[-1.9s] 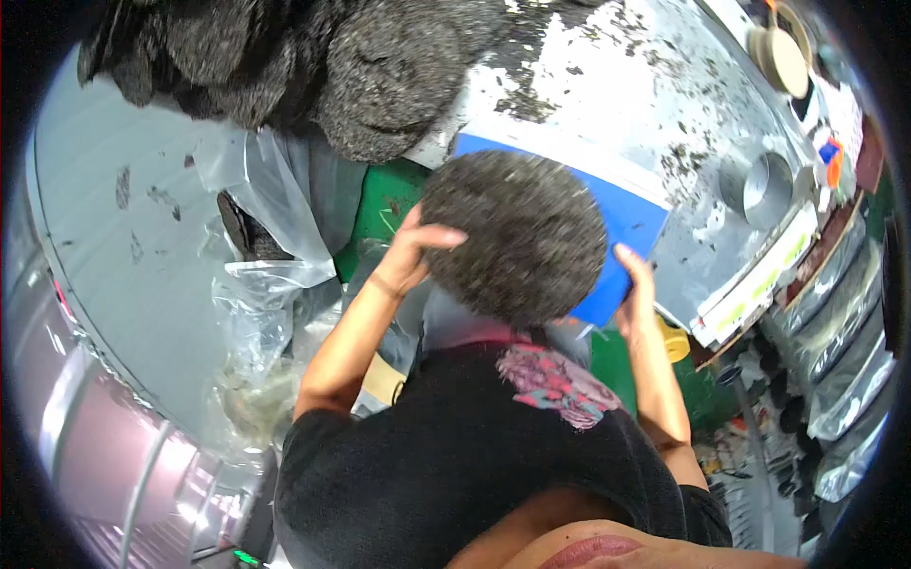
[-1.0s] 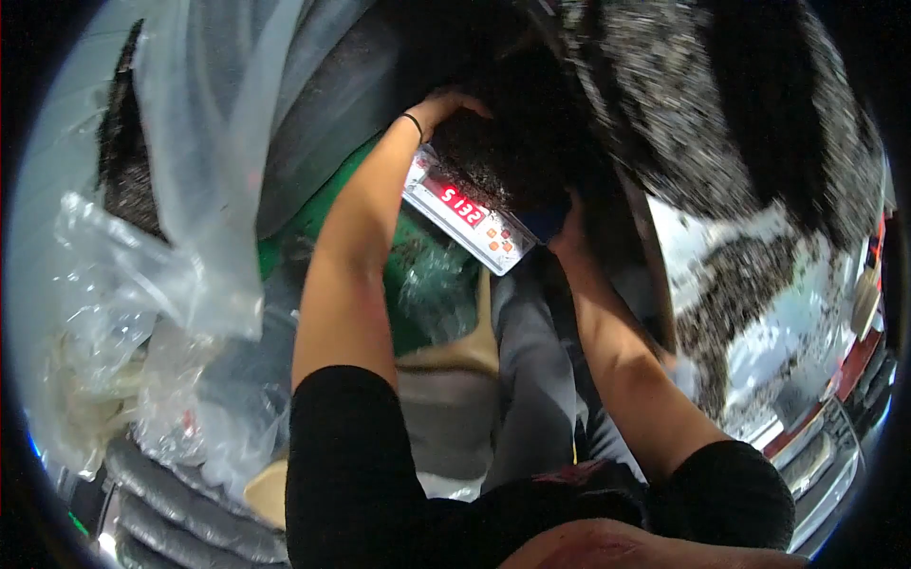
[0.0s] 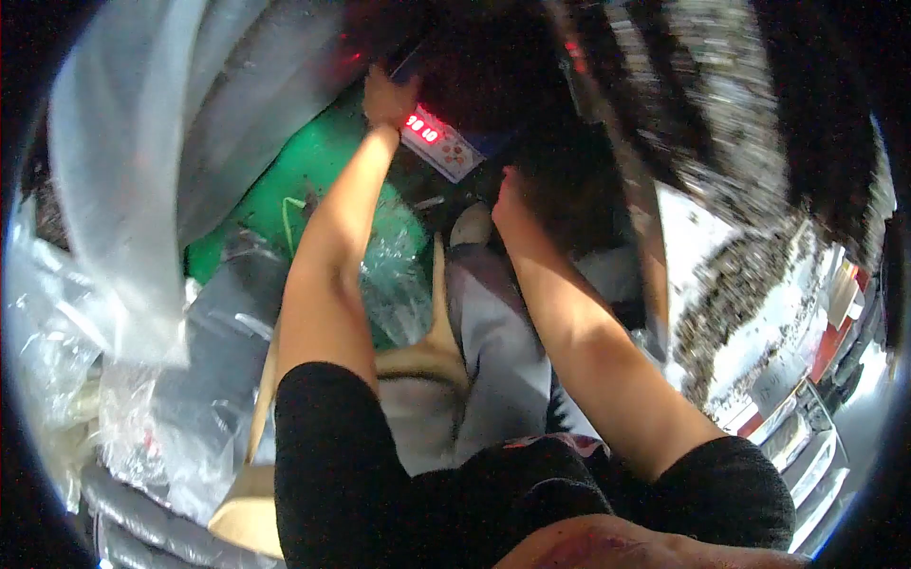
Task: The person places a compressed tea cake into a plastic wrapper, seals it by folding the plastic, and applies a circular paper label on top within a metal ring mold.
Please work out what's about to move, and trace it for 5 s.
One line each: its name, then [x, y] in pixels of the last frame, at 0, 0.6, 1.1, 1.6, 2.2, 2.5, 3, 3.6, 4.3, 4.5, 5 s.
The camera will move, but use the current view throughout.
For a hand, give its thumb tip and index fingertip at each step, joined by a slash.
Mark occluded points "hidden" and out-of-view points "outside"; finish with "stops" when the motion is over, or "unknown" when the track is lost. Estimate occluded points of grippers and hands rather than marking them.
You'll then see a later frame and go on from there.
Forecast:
digital scale with blue top: [444, 131] hidden hidden hidden hidden hidden [479, 165] stops
metal ring mold: [772, 388] [772, 388] [772, 388] [772, 388] [772, 388] [772, 388] [772, 388] [729, 362] [741, 416] [732, 410] [735, 389]
clear plastic wrapper sheet: [670, 281] [670, 281] [670, 281] [670, 281] [670, 281] [670, 281] [670, 281] [653, 282] [686, 309] [686, 312] [680, 283]
beige chair: [384, 405] [271, 400] hidden hidden hidden hidden [554, 522] stops
left hand: [422, 73]/[383, 58] [422, 335]/[404, 331] [433, 293]/[412, 288] [395, 346]/[374, 341] [435, 345]/[415, 339] [439, 324]/[421, 316] [638, 432]/[705, 419] [698, 316]/[722, 313] [634, 389]/[638, 382] [666, 367]/[675, 366] [667, 357]/[674, 352]
right hand: [515, 171]/[523, 181] [587, 450]/[586, 452] [493, 420]/[481, 424] [520, 421]/[505, 420] [512, 414]/[508, 402] [521, 403]/[519, 400] [702, 444]/[709, 440] [708, 390]/[722, 392] [711, 433]/[713, 430] [698, 431]/[713, 432] [700, 407]/[720, 401]

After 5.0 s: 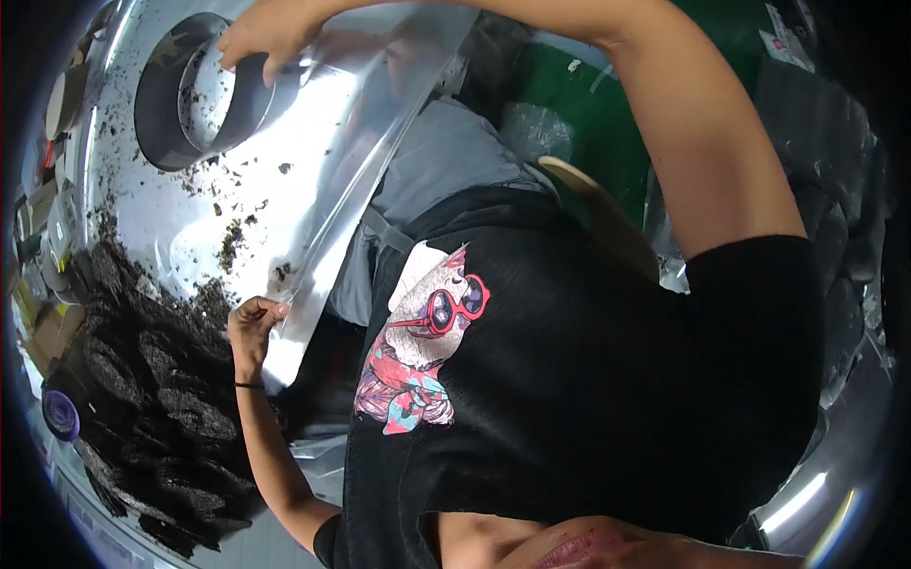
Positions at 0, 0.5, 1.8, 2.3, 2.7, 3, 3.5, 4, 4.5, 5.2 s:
metal ring mold: [202, 91] [222, 24] [130, 187] stops
clear plastic wrapper sheet: [256, 185] [291, 127] [191, 171] stops
dark round tea cake: hidden hidden [199, 409] [199, 409] [199, 409] [199, 409] [199, 409] [186, 397] [120, 357] [59, 209]
dark round tea cake: hidden hidden hidden hidden hidden hidden hidden hidden [134, 371] [137, 329]
left hand: [284, 306]/[279, 311] [266, 253]/[262, 251] [259, 180]/[190, 193] [260, 219]/[199, 243] [225, 162]/[139, 226] [266, 184]/[191, 203] [237, 233]/[208, 242] [184, 407]/[185, 423] [174, 410]/[143, 345] [155, 376]/[147, 349]
right hand: [261, 80]/[229, 68] [276, 4]/outside [83, 155]/[80, 145] unknown

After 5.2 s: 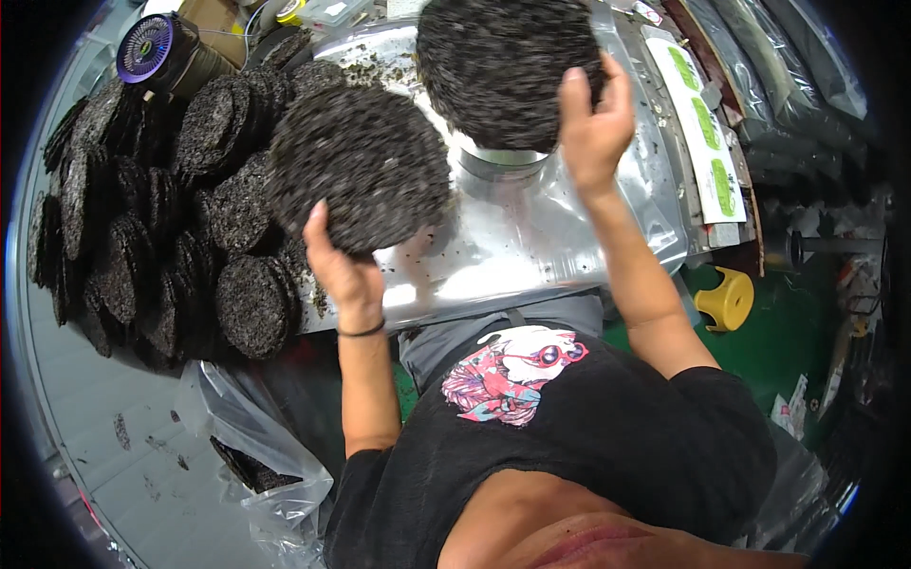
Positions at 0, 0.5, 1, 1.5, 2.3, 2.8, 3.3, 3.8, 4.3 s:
dark round tea cake: [508, 68] [508, 109] [515, 129] hidden hidden hidden hidden hidden hidden
dark round tea cake: [360, 171] [375, 179] [359, 165] [511, 94] [512, 99] [507, 107] [502, 117] [500, 108] [507, 119]
left hand: [317, 208]/[331, 185] [331, 217]/[350, 197] [298, 207]/[323, 177] [457, 102]/[468, 104] [520, 165]/[528, 132] [529, 123]/[518, 111] [520, 138]/[519, 110] [525, 141]/[518, 111] [507, 159]/[519, 128]
right hand: [572, 69]/[584, 51] [479, 146]/[463, 108] [550, 164]/[531, 118] [554, 39]/[538, 61] [542, 95]/[551, 106] [539, 96]/[566, 115] [541, 109]/[558, 117] [534, 102]/[526, 64] [540, 101]/[553, 67]

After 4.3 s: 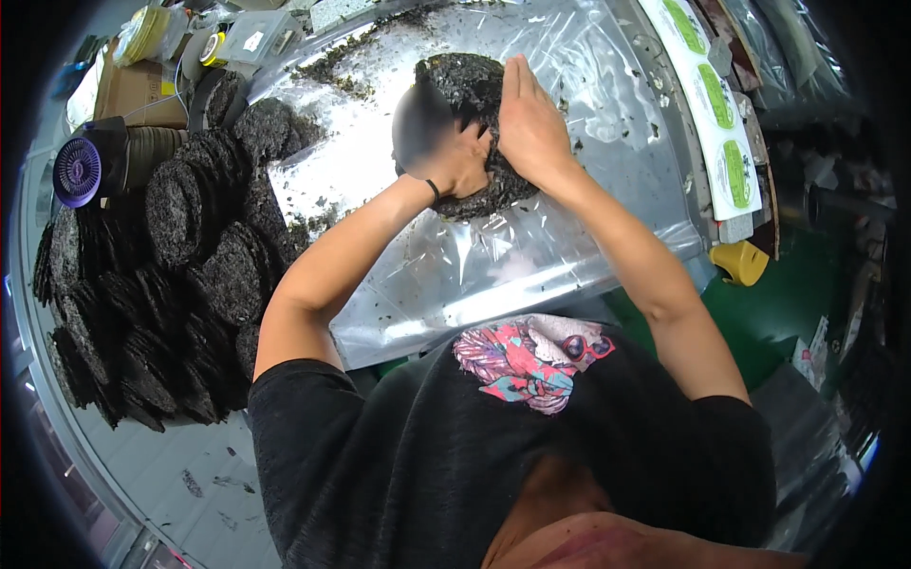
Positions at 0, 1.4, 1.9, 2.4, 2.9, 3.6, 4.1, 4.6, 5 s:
clear plastic wrapper sheet: [477, 220] [470, 188] [433, 228] [443, 216] [494, 206] [465, 195] [478, 229] [479, 234] [482, 238]
dark round tea cake: [473, 131] [470, 133] [476, 183] [466, 182] [472, 187] [483, 213] [479, 227] [479, 231] [484, 233]
left hand: [482, 173]/[491, 130] [421, 188]/[431, 176] [330, 265]/[324, 216] [415, 278]/[358, 224] [457, 218]/[466, 199] [460, 249]/[444, 235] [456, 205]/[463, 184] [471, 247]/[481, 195] [473, 232]/[463, 178]
right hand: [507, 106]/[515, 60] [490, 165]/[506, 158] [469, 234]/[481, 227] [465, 234]/[462, 215] [555, 148]/[544, 139] [483, 210]/[491, 197] [501, 227]/[505, 183] [477, 230]/[468, 213] [498, 222]/[501, 212]

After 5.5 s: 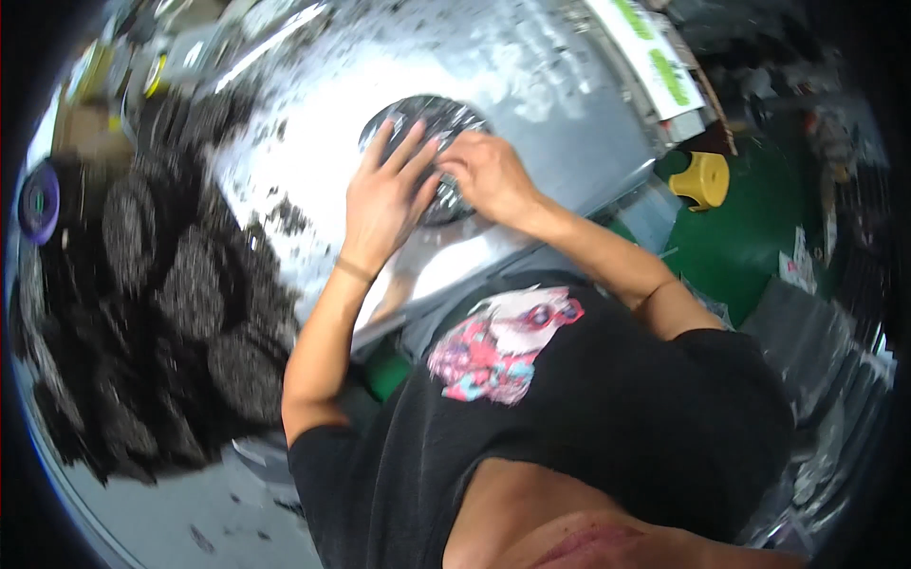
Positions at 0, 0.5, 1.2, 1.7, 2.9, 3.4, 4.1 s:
metal ring mold: hidden [433, 172] [433, 172] [433, 172] [433, 172] [433, 172] [416, 183]
clear plastic wrapper sheet: [427, 154] [422, 164] [421, 164] [424, 162] [426, 167] [422, 165] [408, 181]
dark round tea cake: [427, 154] [422, 164] [421, 164] [424, 162] [426, 167] [422, 165] [408, 181]
round green and white label: [669, 77] [669, 77] [668, 72] [710, 86] [409, 166] [415, 165] [420, 173]
left hand: [439, 180]/[439, 140] [417, 181]/[419, 150] [418, 183]/[417, 150] [420, 184]/[422, 148] [392, 192]/[375, 155] [360, 182]/[355, 174] [336, 152]/[338, 154]
right hand: [446, 164]/[445, 159] [633, 88]/[643, 75] [634, 82]/[642, 80] [681, 71]/[684, 77] [405, 198]/[388, 132] [399, 210]/[375, 164] [381, 229]/[368, 196]

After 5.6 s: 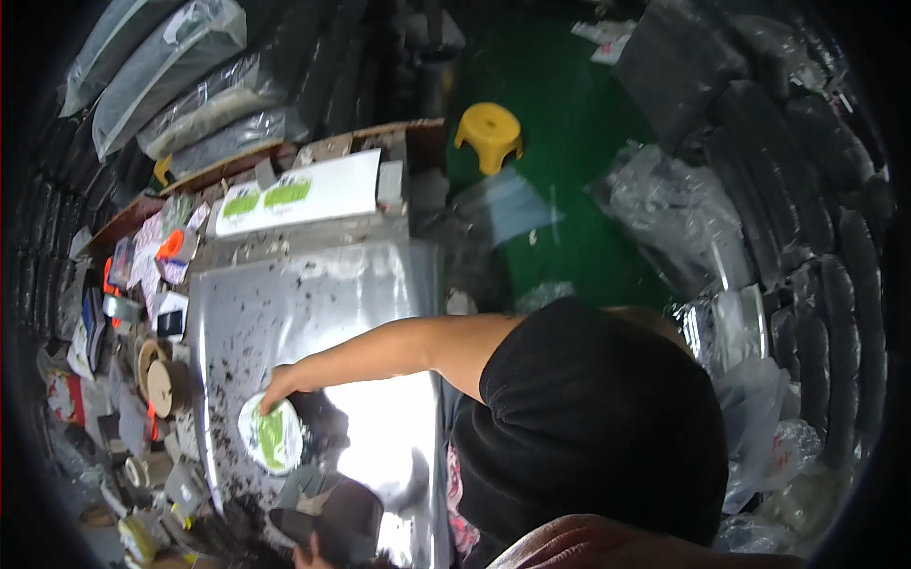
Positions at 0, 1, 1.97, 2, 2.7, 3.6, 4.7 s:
metal ring mold: [327, 515] [276, 400] stops
clear plastic bag: [501, 209] [501, 209] [498, 229] [497, 224] hidden [507, 262] [509, 173]
crumpled clear plastic bag: hidden hidden hidden hidden [453, 236] [453, 236] [388, 196]
left hand: [303, 541]/[297, 536] [396, 240]/[393, 208] [406, 263]/[404, 261] [409, 265]/[406, 262] [417, 235]/[411, 236] [422, 245]/[416, 238] [366, 180]/[361, 179]
right hand: [260, 415]/[275, 398] [508, 211]/[511, 215] [505, 237]/[510, 239] [496, 235]/[503, 239] [384, 303]/[386, 303] [491, 282]/[494, 285] [573, 137]/[573, 128]

